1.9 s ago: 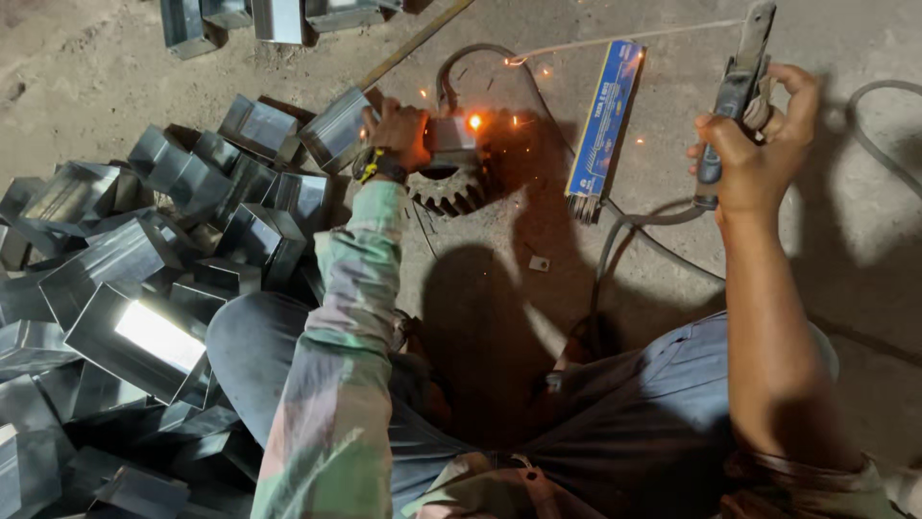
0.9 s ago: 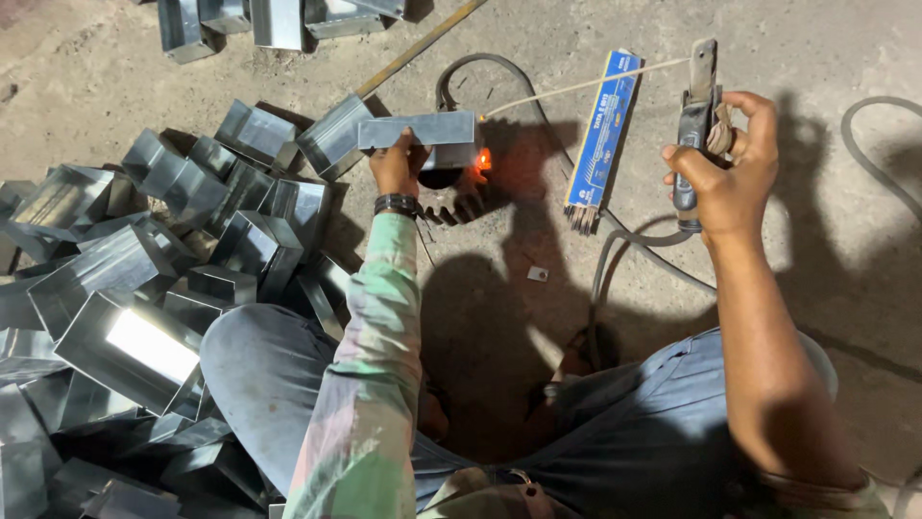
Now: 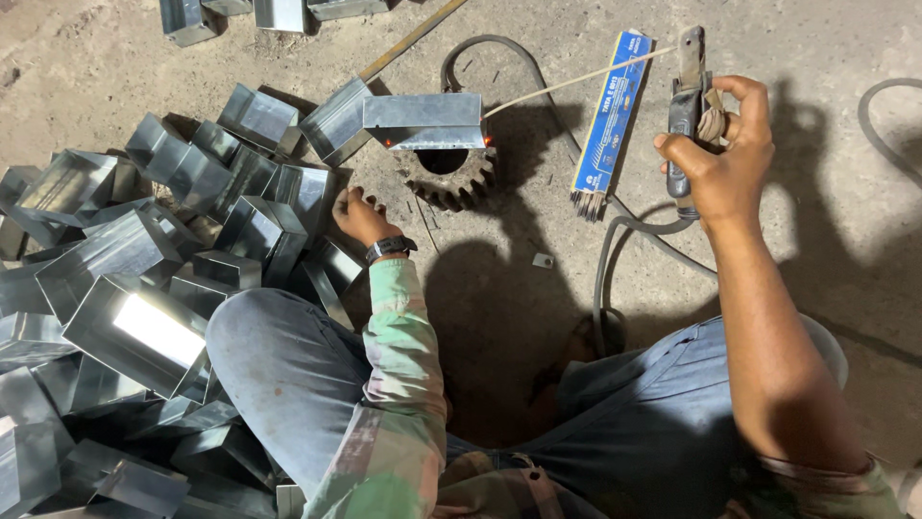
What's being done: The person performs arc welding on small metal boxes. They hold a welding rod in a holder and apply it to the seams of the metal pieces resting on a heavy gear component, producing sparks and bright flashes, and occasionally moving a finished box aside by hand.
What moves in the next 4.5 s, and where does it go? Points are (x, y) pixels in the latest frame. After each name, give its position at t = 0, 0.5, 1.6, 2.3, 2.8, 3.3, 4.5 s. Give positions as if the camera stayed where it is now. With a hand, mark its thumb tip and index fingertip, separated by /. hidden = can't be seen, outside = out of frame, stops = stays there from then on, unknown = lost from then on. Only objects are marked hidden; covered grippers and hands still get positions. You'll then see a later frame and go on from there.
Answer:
welding electrode holder: (687, 121) (683, 112) (678, 118) (685, 163) (711, 123) (696, 119) (686, 122)
welding rod: (579, 79) (578, 76) (568, 83) (565, 113) (601, 70) (584, 79) (586, 79)
right hand: (670, 135)/(710, 90) (666, 136)/(709, 89) (665, 139)/(702, 101) (677, 121)/(677, 128) (703, 124)/(734, 98) (685, 126)/(720, 81) (669, 130)/(705, 94)

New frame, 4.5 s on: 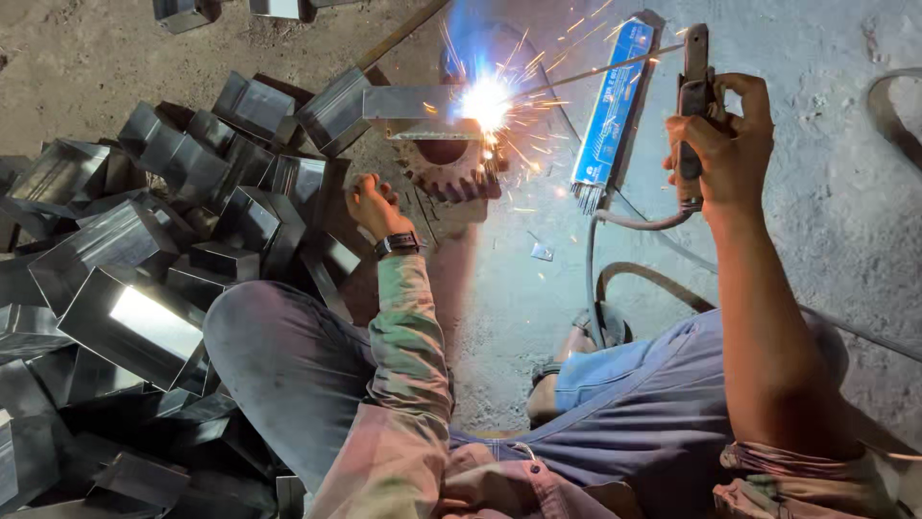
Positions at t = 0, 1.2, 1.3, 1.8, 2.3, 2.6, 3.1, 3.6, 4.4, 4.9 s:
welding electrode holder: (693, 115) (720, 105) (717, 103) (700, 108) (693, 108) (694, 109) (713, 98) (711, 94) (807, 95) (789, 93)
welding rod: (594, 71) (610, 52) (609, 49) (588, 68) (594, 68) (608, 64) (606, 52) (604, 41) outside outside
small sheet-metal box: (421, 111) (444, 137) (435, 128) (439, 129) (429, 134) (429, 134) (429, 134) (429, 131) hidden hidden
left hand: (368, 177)/(366, 182) (439, 100)/(442, 93) (446, 96)/(450, 93) (417, 104)/(408, 87) (356, 154)/(343, 146) (349, 159)/(336, 152) (343, 161)/(320, 151) (405, 129)/(376, 117) (389, 101)/(396, 80) (329, 201)/(294, 189)
right hand: (676, 124)/(713, 87) (703, 122)/(744, 76) (698, 123)/(740, 79) (685, 129)/(723, 79) (680, 135)/(715, 87) (679, 133)/(712, 85) (688, 127)/(731, 74) (693, 112)/(740, 69) (794, 103)/(841, 84) (778, 97)/(825, 76)

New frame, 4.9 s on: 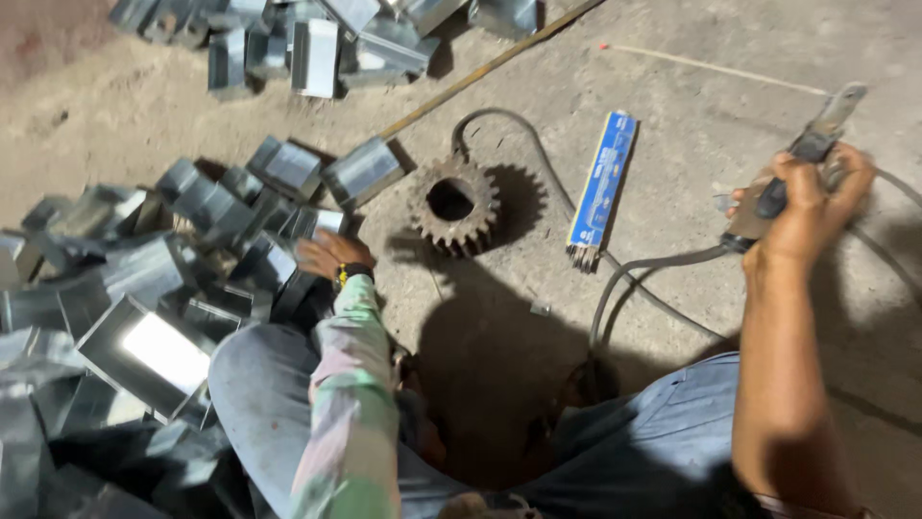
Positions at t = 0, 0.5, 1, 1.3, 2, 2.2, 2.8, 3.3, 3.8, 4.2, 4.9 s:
welding electrode holder: (795, 167) (782, 193) (788, 225) (769, 226) (662, 177) (664, 175) (648, 186) (653, 180) (645, 178) (645, 181) (668, 177)
welding rod: (715, 66) (689, 50) (683, 67) (671, 102) (574, 126) (574, 127) (563, 150) (568, 146) (591, 134) (567, 148) (577, 137)
small sheet-metal box: (363, 173) (363, 173) (334, 154) (355, 161) (419, 169) (430, 166) stops
left hand: (346, 239)/(315, 226) (334, 237)/(317, 231) (365, 202)/(355, 188) (375, 192)/(373, 187) (434, 159)/(427, 154) (443, 155)/(442, 158) (390, 266)/(377, 264) (386, 262)/(374, 260) (389, 261)/(379, 259) (389, 260)/(381, 259) (389, 247)/(392, 249)
right hand: (785, 171)/(830, 154) (803, 161)/(780, 153) (793, 178)/(774, 178) (781, 192)/(765, 195) (637, 191)/(683, 146) (639, 196)/(690, 147) (625, 205)/(671, 152) (629, 202)/(674, 153) (631, 204)/(664, 150) (621, 204)/(664, 154) (643, 200)/(689, 153)

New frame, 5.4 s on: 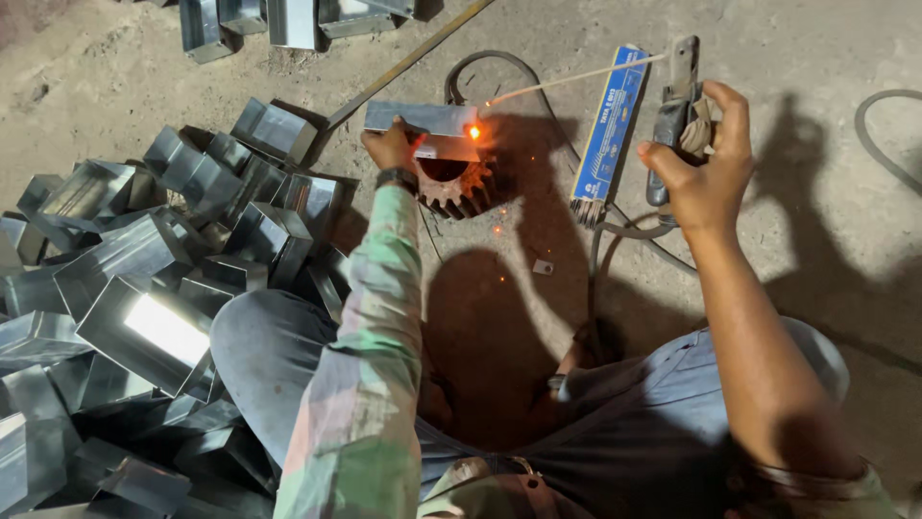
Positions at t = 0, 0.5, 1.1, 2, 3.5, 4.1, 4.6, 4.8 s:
welding electrode holder: (673, 123) (674, 128) (659, 131) (653, 131) (652, 136) (651, 134) stops
welding rod: (576, 78) (579, 83) (570, 95) (575, 94) (564, 96) stops
small sheet-metal box: (422, 130) (430, 148) (431, 147) (431, 147) (444, 173) (431, 128) stops
left hand: (397, 111)/(389, 115) (449, 131)/(450, 126) (346, 172)/(347, 173) (355, 171)/(354, 178) (429, 137)/(437, 145) (410, 126)/(411, 139) (368, 207)/(360, 205) (367, 206)/(363, 205)
right hand: (645, 149)/(698, 96) (651, 151)/(700, 101) (637, 155)/(686, 101) (631, 154)/(672, 102) (630, 157)/(680, 101) (628, 156)/(679, 98) (624, 155)/(672, 96) (624, 157)/(670, 99)

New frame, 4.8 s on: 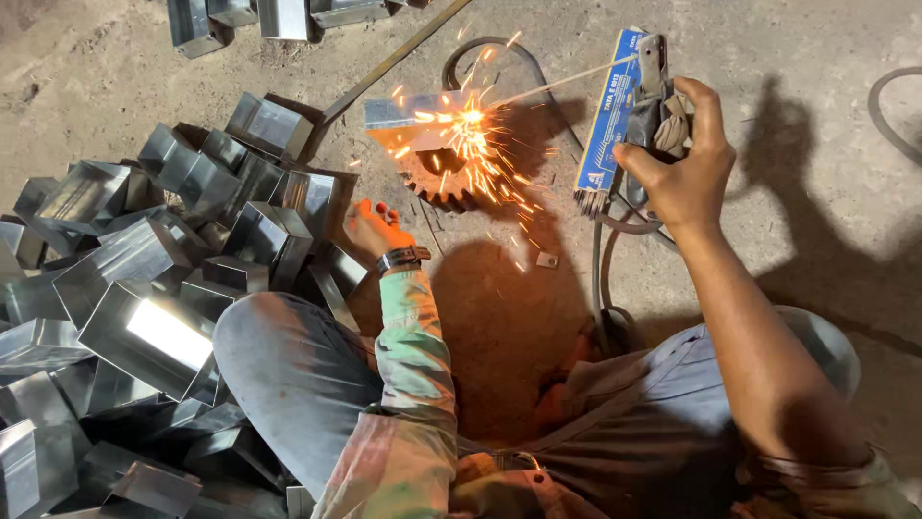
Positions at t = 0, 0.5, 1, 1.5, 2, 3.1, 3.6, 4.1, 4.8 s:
welding electrode holder: (648, 118) (649, 119) (648, 117) (648, 117) (688, 107) (660, 119) (653, 122) (652, 124) (719, 99)
welding rod: (562, 82) (570, 78) (569, 78) (565, 79) (590, 54) (568, 87) (571, 89) (576, 87) (625, 23)
small sheet-metal box: (422, 121) (422, 121) (422, 121) (422, 121) (423, 119) (432, 144) stops
left hand: (364, 201)/(359, 201) (367, 199)/(359, 201) (369, 199)/(358, 203) (372, 197)/(366, 198) (398, 105)/(393, 102) (374, 137)/(370, 132) (350, 146)/(349, 149) (355, 148)/(354, 156) (437, 157)/(421, 112)
right hand: (625, 147)/(672, 87) (623, 147)/(671, 88) (624, 147)/(670, 87) (624, 147)/(671, 86) (659, 128)/(715, 80) (641, 144)/(686, 90) (634, 148)/(678, 88) (632, 147)/(673, 91) (691, 112)/(747, 62)

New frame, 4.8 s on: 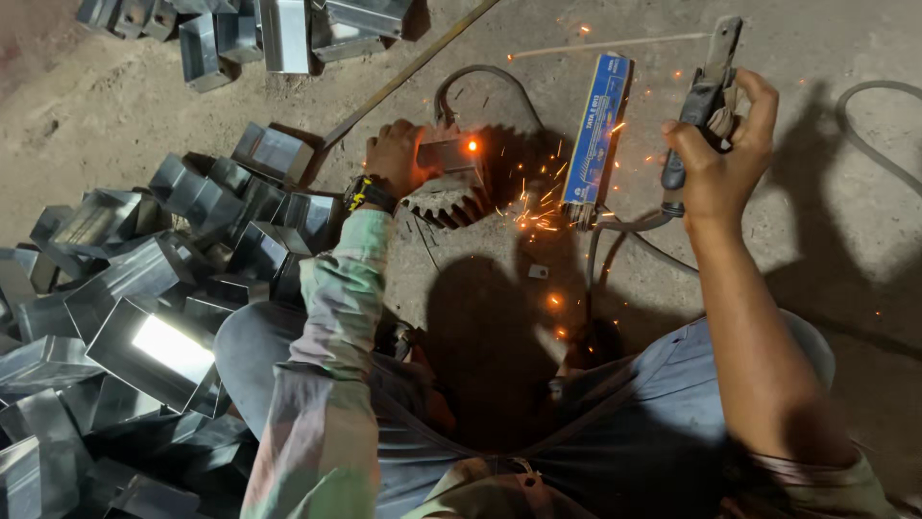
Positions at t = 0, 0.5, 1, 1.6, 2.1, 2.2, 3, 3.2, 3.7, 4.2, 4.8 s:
welding electrode holder: (700, 115) (709, 123) (738, 123) (692, 126) (709, 149) (705, 153) (671, 123) (670, 120) (659, 124) (662, 120) (659, 130)
welding rod: (611, 45) (618, 50) (660, 35) (607, 47) (601, 30) (601, 39) (578, 66) (575, 58) (567, 71) (570, 63) (571, 72)
small sheet-metal box: (429, 160) (428, 193) hidden hidden hidden hidden hidden hidden hidden hidden hidden
small sheet-metal box: (269, 259) (269, 259) (269, 259) (269, 259) (229, 275) (236, 270) (340, 192) (342, 223) (366, 229) (296, 236) (363, 165)
left hand: (436, 171)/(421, 128) (435, 196)/(437, 183) outside (324, 256)/(293, 261) (309, 245)/(287, 242) (310, 243)/(292, 243) (385, 207)/(383, 213) (381, 238)/(374, 235) (371, 213)/(370, 216) (350, 234)/(347, 235) (386, 158)/(381, 154)
right hand: (674, 127)/(725, 81) (686, 129)/(737, 86) (723, 124)/(775, 91) (694, 127)/(738, 89) (708, 113)/(702, 121) (701, 119)/(696, 123) (660, 138)/(697, 88) (654, 134)/(693, 89) (644, 140)/(682, 89) stops

